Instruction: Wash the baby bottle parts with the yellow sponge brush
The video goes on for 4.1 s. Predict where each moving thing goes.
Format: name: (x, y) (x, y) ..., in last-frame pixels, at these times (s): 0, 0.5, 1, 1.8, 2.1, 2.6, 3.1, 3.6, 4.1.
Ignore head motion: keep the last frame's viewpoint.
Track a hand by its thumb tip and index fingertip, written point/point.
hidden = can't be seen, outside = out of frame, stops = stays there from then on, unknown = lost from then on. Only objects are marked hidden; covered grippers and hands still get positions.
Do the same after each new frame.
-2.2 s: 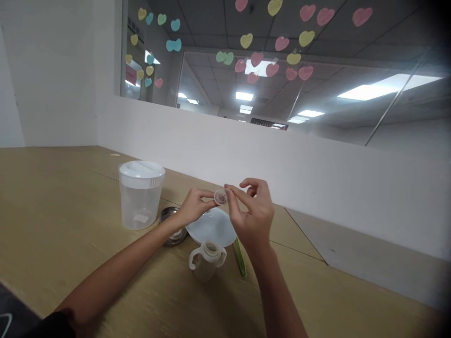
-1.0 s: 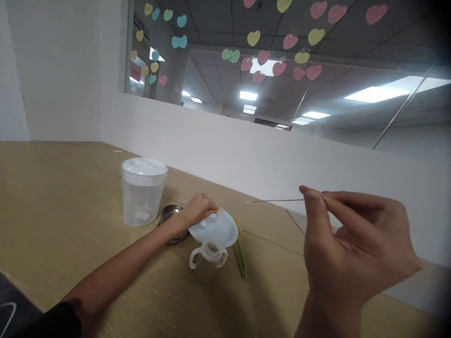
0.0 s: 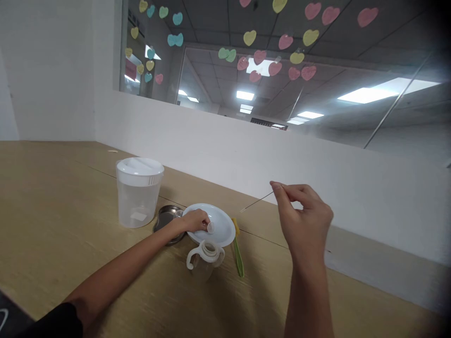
clear straw with disc top and weighted end: (209, 226) (208, 209) (205, 197) (217, 219) (221, 222) (218, 220) (216, 222) (218, 226) (211, 241)
thin wire straw brush: (261, 199) (247, 199) (221, 215) hidden hidden hidden hidden hidden hidden
left hand: (208, 230)/(208, 230) (213, 203)/(213, 206) (212, 188)/(213, 185) (223, 206)/(223, 212) (208, 254)/(223, 230) (205, 259)/(219, 253) (211, 255)/(221, 249) (212, 256)/(217, 247) (199, 252)/(206, 235)
right hand: (276, 186)/(270, 188) (262, 187)/(257, 193) (232, 205)/(228, 209) (216, 199)/(217, 191) (222, 201)/(223, 199) (221, 201)/(221, 198) (216, 202)/(216, 201) (218, 211)/(219, 209) (210, 239)/(210, 230)

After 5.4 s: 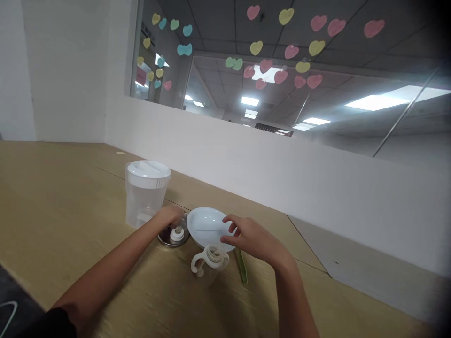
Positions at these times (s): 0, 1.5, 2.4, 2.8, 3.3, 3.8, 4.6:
white screw collar ring: (177, 235) (181, 218) (224, 208) (229, 207) (225, 231) (218, 249) (217, 253)
clear silicone nipple: (178, 230) (181, 212) (222, 203) (227, 204) (225, 227) (220, 243) (221, 246)
left hand: (172, 229)/(175, 229) (179, 211)/(180, 213) (219, 192)/(218, 197) (221, 203)/(219, 202) (209, 255)/(215, 237) (207, 264)/(212, 250) (205, 263)/(211, 251)
right hand: (223, 237)/(222, 224) (224, 229)/(224, 220) (216, 206)/(219, 185) (221, 207)/(222, 197) (220, 235)/(217, 227) (219, 253)/(211, 243) (224, 252)/(213, 248)

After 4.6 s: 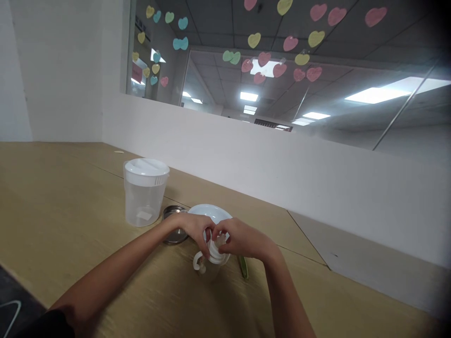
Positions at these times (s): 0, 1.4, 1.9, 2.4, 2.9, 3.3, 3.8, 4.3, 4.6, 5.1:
left hand: (205, 258)/(211, 246) (207, 258)/(213, 246) (205, 257)/(212, 245) (204, 257)/(209, 246) (204, 258)/(205, 247) (198, 260)/(210, 244) (200, 260)/(205, 247) (186, 207)/(188, 200) (177, 219)/(178, 218) (180, 218)/(183, 214)
right hand: (224, 247)/(213, 243) (217, 234)/(219, 237) (212, 241)/(218, 238) (212, 240)/(215, 239) (214, 243)/(212, 240) (216, 253)/(211, 244) (211, 247)/(210, 242) (224, 228)/(226, 219) stops

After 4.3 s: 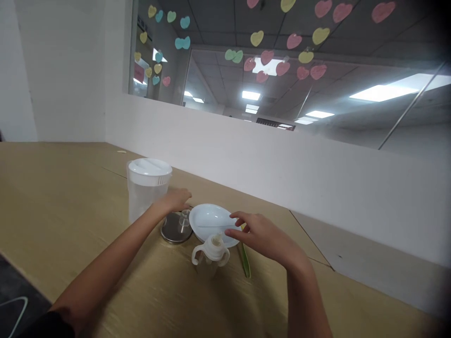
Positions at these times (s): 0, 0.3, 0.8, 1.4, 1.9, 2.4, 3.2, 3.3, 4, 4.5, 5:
clear plastic bottle cap: (184, 221) (184, 221) (183, 221) (221, 214) (227, 234) (216, 241) (215, 242) (215, 242) (220, 240) (218, 241) (213, 241)
left hand: (189, 207)/(191, 200) (180, 218)/(181, 218) (182, 218)/(186, 214) (218, 220)/(226, 208) (217, 251)/(220, 235) (204, 257)/(210, 242) (202, 258)/(205, 246) (202, 259)/(205, 247) (202, 259)/(208, 246) (215, 273)/(213, 246) (211, 265)/(212, 243)
right hand: (228, 229)/(229, 220) (230, 229)/(232, 220) (230, 229)/(229, 221) (220, 229)/(217, 206) (226, 250)/(218, 231) (219, 254)/(211, 236) (216, 256)/(209, 239) (216, 257)/(209, 238) (217, 252)/(212, 234) (215, 254)/(214, 235) (205, 251)/(206, 235)

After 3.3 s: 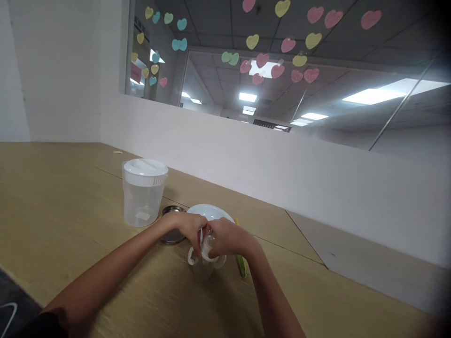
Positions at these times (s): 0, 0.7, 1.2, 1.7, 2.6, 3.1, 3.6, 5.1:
white screw collar ring: (209, 249) (211, 249) (209, 250) (206, 250) (206, 250) (207, 249) (204, 251) (215, 233)
clear silicone nipple: hidden (215, 239) (213, 240) (209, 239) (210, 240) (210, 240) hidden (218, 226)
clear plastic bottle cap: (210, 241) (214, 239) (213, 240) (208, 240) (217, 211) (210, 225) hidden hidden
left hand: (197, 258)/(200, 246) (197, 258)/(203, 246) (210, 273)/(208, 246) (206, 264)/(208, 242) (207, 266)/(207, 241) (206, 267)/(208, 241) (206, 266)/(207, 244) (206, 268)/(210, 238)
right hand: (210, 256)/(204, 238) (212, 251)/(207, 234) (210, 253)/(209, 234) (200, 250)/(201, 234) (211, 213)/(214, 204) (203, 228)/(206, 225) (195, 234)/(204, 241) (221, 225)/(215, 226)

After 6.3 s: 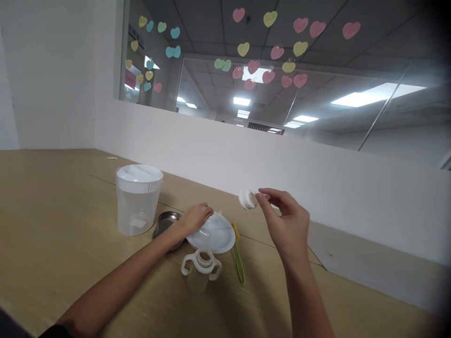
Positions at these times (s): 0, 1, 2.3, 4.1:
white screw collar ring: (247, 198) (227, 207) (214, 210) (204, 228)
clear silicone nipple: (254, 199) (234, 205) (238, 201) hidden
left hand: (213, 213)/(211, 217) (209, 217)/(211, 216) (222, 220)/(221, 206) (129, 198)/(129, 175)
right hand: (259, 194)/(259, 192) (238, 201)/(236, 199) (242, 202)/(238, 198) (207, 275)/(200, 253)

